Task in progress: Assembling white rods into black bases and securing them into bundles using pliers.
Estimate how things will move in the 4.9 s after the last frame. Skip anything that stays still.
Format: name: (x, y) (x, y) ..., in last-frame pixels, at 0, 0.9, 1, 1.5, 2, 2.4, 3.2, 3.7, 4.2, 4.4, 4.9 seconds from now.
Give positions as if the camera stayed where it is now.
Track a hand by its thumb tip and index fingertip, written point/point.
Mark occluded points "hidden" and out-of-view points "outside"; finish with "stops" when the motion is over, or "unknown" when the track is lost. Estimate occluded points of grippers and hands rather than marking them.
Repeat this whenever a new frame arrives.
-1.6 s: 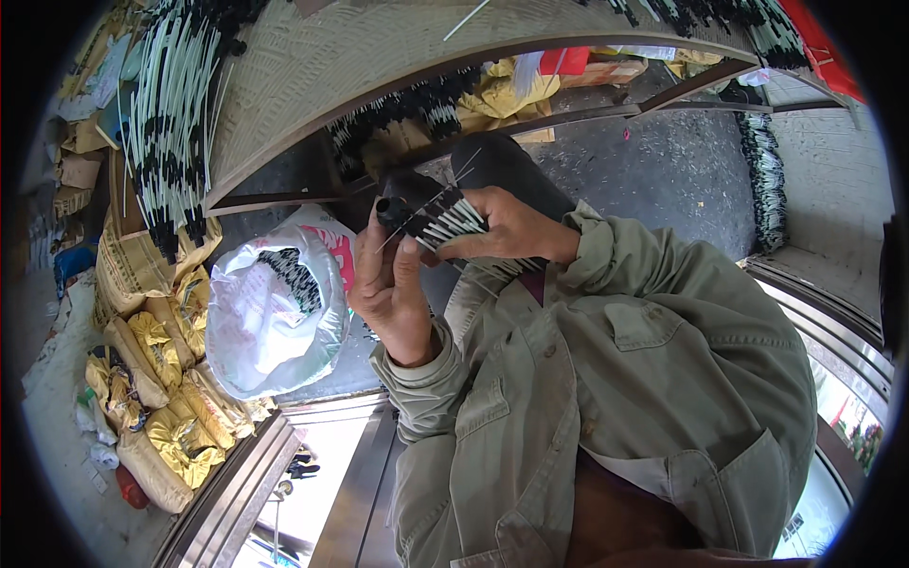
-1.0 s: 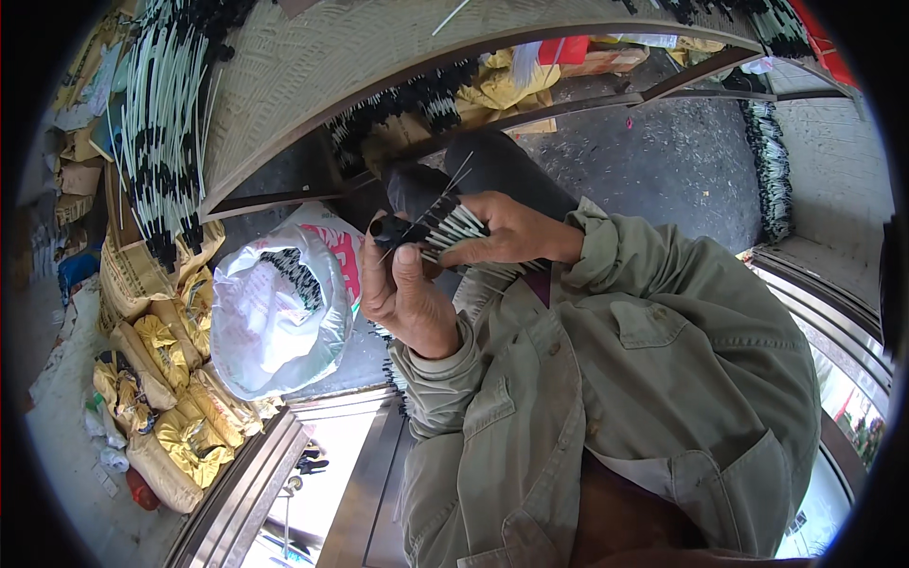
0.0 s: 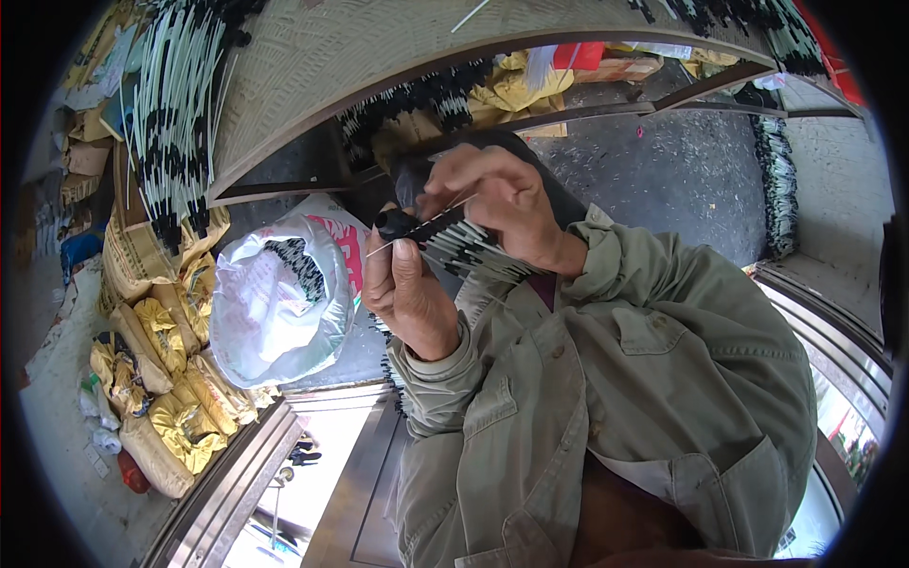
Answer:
bundle of white rods on a black base: (449, 240) (434, 240) (431, 243) (439, 254) (454, 258) (461, 274) (468, 290) (478, 271) (399, 330) (379, 341) (359, 347)
left hand: (399, 246)/(386, 214) (390, 260)/(377, 230) (387, 265)/(376, 233) (387, 277)/(395, 237) (411, 284)/(405, 250) (405, 298)/(406, 259) (430, 328)/(427, 280) (441, 312)/(416, 234) (386, 360)/(358, 313) (346, 369)/(331, 331) (316, 380)/(301, 350)
right hand: (467, 196)/(450, 182) (431, 264)/(415, 233) (430, 258)/(415, 234) (433, 257)/(416, 237) (450, 261)/(432, 243) (458, 277)/(448, 265) (466, 305)/(458, 290) (479, 313)/(480, 285) (403, 362)/(396, 325) (387, 378)/(374, 339) (393, 406)/(355, 327)

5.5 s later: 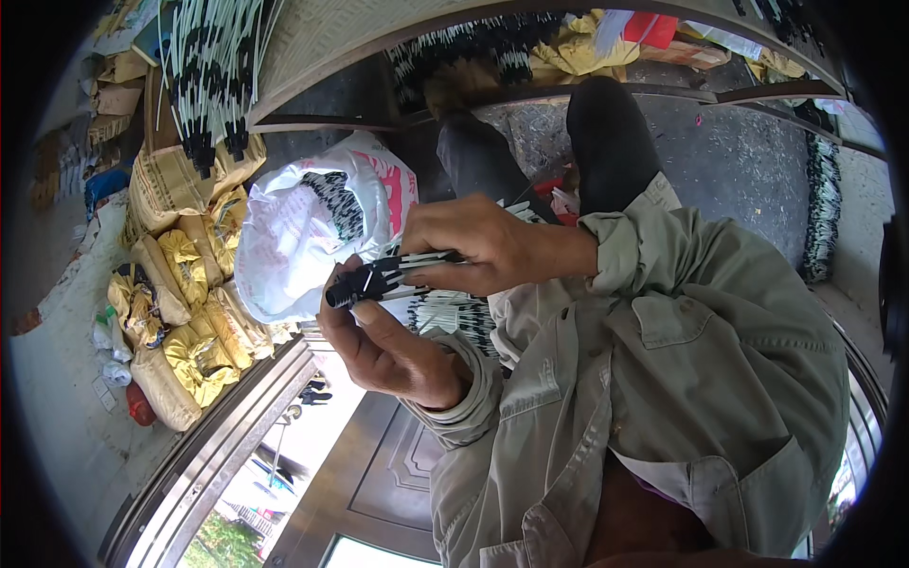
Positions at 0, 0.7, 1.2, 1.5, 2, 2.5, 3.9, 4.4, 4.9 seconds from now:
bundle of white rods on a black base: (398, 271) (410, 267) (399, 302) (391, 297) (397, 286) (395, 284) (422, 301) (469, 256) (450, 231)
left hand: (351, 307)/(335, 277) (395, 287)/(368, 249) (369, 323)/(352, 283) (353, 320)/(343, 281) (349, 300)/(352, 279) (342, 306)/(337, 265) (420, 284)/(394, 267) (449, 237)/(415, 230) (456, 206)/(428, 202)
right hand: (418, 284)/(413, 255) (432, 287)/(406, 243) (430, 316)/(408, 281) (416, 296)/(386, 275) (399, 272)/(373, 247) (409, 280)/(377, 256) (469, 297)/(460, 279) (510, 199)/(502, 175) outside

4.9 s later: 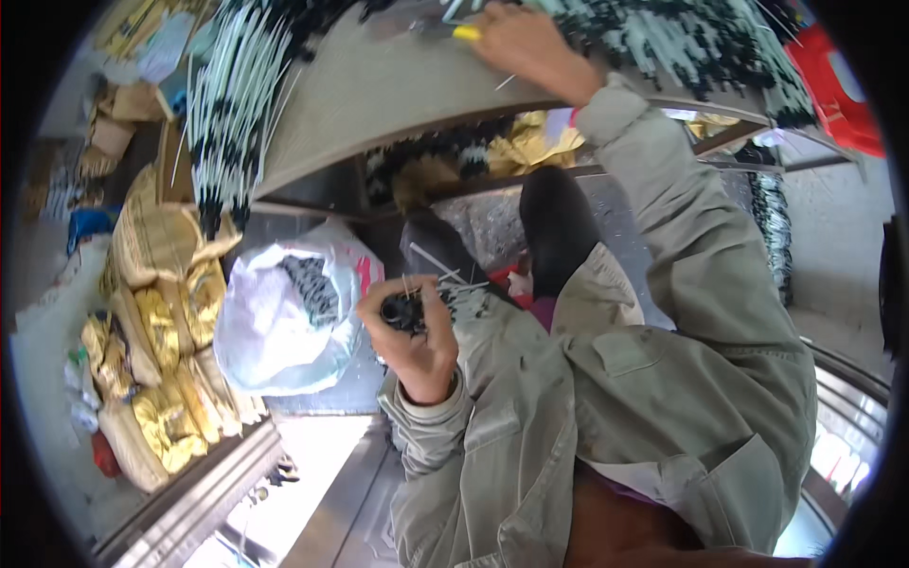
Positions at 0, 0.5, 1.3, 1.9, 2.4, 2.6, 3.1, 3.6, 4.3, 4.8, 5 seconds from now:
bundle of white rods on a black base: (423, 305) (396, 328) (416, 331) (422, 347) (426, 358) (439, 355) (428, 352) (425, 349) (423, 342) (510, 319) (491, 335)
yellow-handled pliers: (460, 30) (469, 157) (461, 224) (478, 286) (496, 311) (526, 320) (517, 318) (494, 290) (422, 257) (497, 239) (481, 257)
left hand: (427, 286)/(406, 282) (402, 307)/(380, 304) (433, 317)/(402, 307) (438, 338)/(413, 305) (488, 366)/(434, 324) (495, 383)/(452, 321) (483, 380)/(441, 314) (488, 361)/(432, 313) (394, 424)/(344, 297) (346, 351)/(350, 334) (365, 303)/(393, 293)
right hand: (481, 41)/(488, 26) (524, 156)/(501, 199) (442, 225)/(411, 227) (537, 308)/(520, 261) (566, 333)/(499, 285) (575, 330)/(531, 305) (587, 325)/(542, 294) (549, 274)/(517, 263) (451, 303)/(439, 286) (514, 291)/(500, 295) (506, 307)/(489, 305)

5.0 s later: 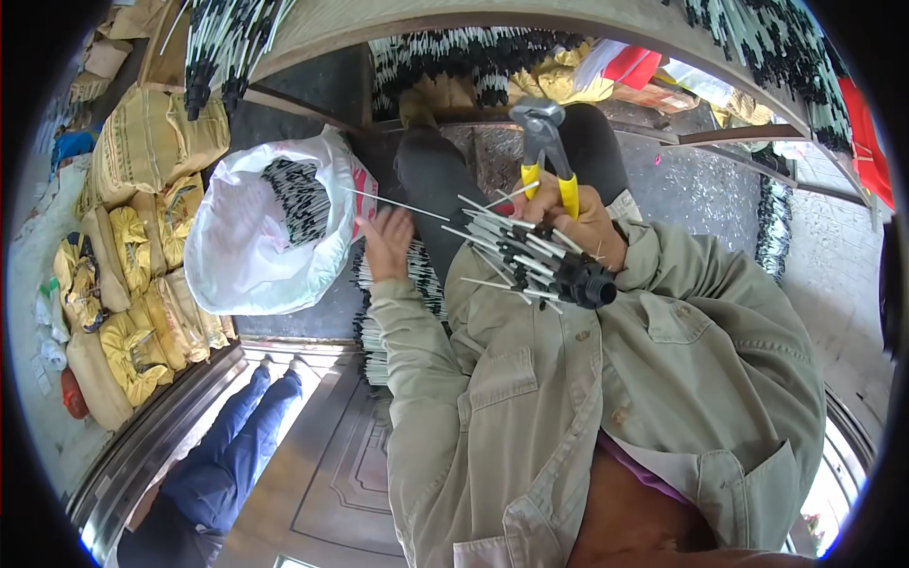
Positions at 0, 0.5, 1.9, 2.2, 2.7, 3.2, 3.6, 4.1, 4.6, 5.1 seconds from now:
bundle of white rods on a black base: (528, 258) (462, 246) (427, 286) (427, 286) (455, 292) (448, 286) (443, 261) (452, 261) (448, 251) (440, 240)
yellow-handled pliers: (545, 159) (480, 135) (533, 174) (527, 183) (564, 244) (567, 242) (557, 216) (553, 193) (528, 199) (535, 185)
left hand: (360, 214)/(391, 208) (452, 257)/(418, 187) (479, 256)/(453, 250) (478, 251)/(458, 248) (511, 305)/(464, 233) (518, 317)/(479, 233) (513, 301)/(466, 213) (527, 288)/(466, 214) (514, 261)/(453, 213) (500, 246)/(441, 199)
right hand: (556, 227)/(529, 225) (473, 214)/(471, 208) (524, 143)/(513, 131) (513, 137)/(505, 123) (626, 269)/(610, 234) (633, 256)/(589, 212) (627, 258)/(572, 215) (607, 197)/(578, 171) (558, 212)/(549, 182) (579, 196)/(573, 168)

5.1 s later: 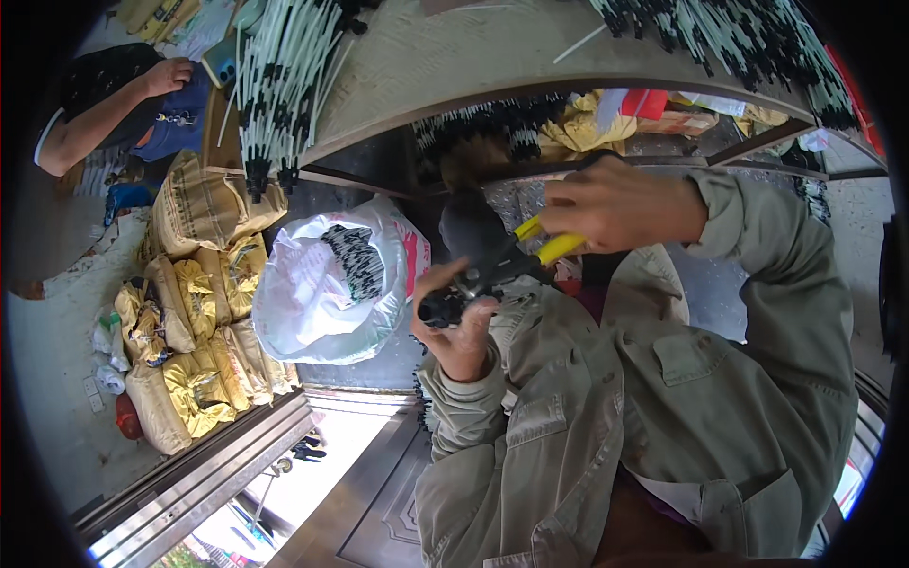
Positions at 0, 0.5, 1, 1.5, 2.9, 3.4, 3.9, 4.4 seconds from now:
bundle of white rods on a black base: (454, 301) (465, 315) (457, 298) (472, 299) (490, 291) (479, 332) (506, 293) (518, 298)
yellow-handled pliers: (525, 247) (549, 261) (518, 254) (535, 253) (472, 45) stops
left hand: (500, 302)/(454, 267) (514, 325)/(471, 287) (452, 310)/(433, 263) (488, 324)/(462, 267) (393, 292)/(403, 276) (422, 297)/(444, 277) (479, 293)/(474, 273) (513, 297)/(491, 278)
right hand: (576, 247)/(565, 223) (581, 275)/(571, 242) (549, 260)/(540, 239) (594, 240)/(567, 201) (509, 297)/(446, 240) (512, 314)/(500, 300) (529, 312)/(524, 277) (540, 309)/(523, 276)

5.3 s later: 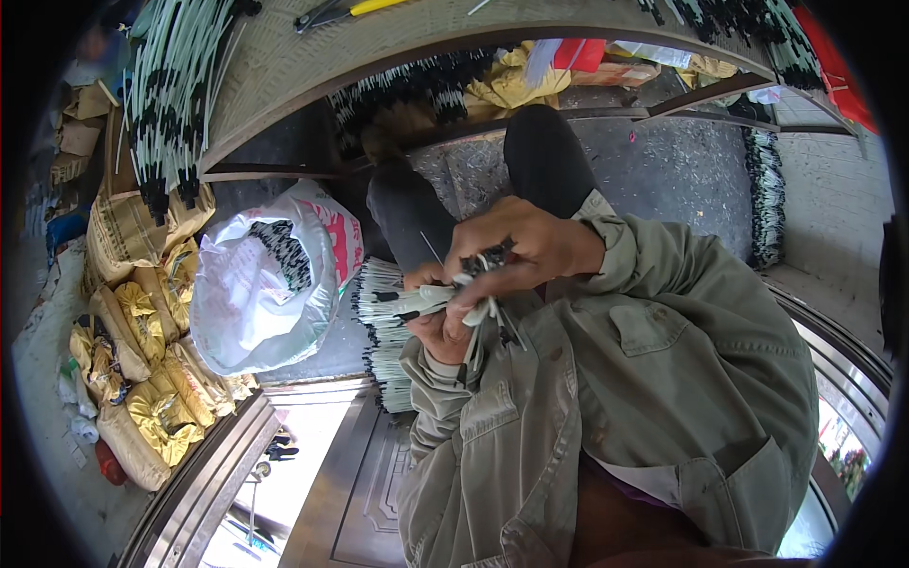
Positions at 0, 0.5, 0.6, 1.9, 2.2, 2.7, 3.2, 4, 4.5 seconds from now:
bundle of white rods on a black base: (457, 295) (461, 300) (460, 315) (441, 296) (415, 284) (433, 308) (428, 317) (416, 339) (417, 335)
left hand: (470, 297)/(439, 281) (478, 311)/(460, 284) (453, 328)/(448, 299) (411, 304)/(430, 289) (370, 300)/(394, 287) (412, 283)/(412, 288) (364, 312)/(373, 310) (384, 308)/(391, 314) (359, 319)/(366, 327)
right hand: (473, 291)/(459, 273) (477, 305)/(427, 261) (508, 173)/(394, 158) (492, 253)/(486, 255) (457, 223)/(453, 229) (464, 276)/(453, 268) (457, 265)/(453, 259) (453, 298)/(428, 286) (443, 302)/(431, 292)

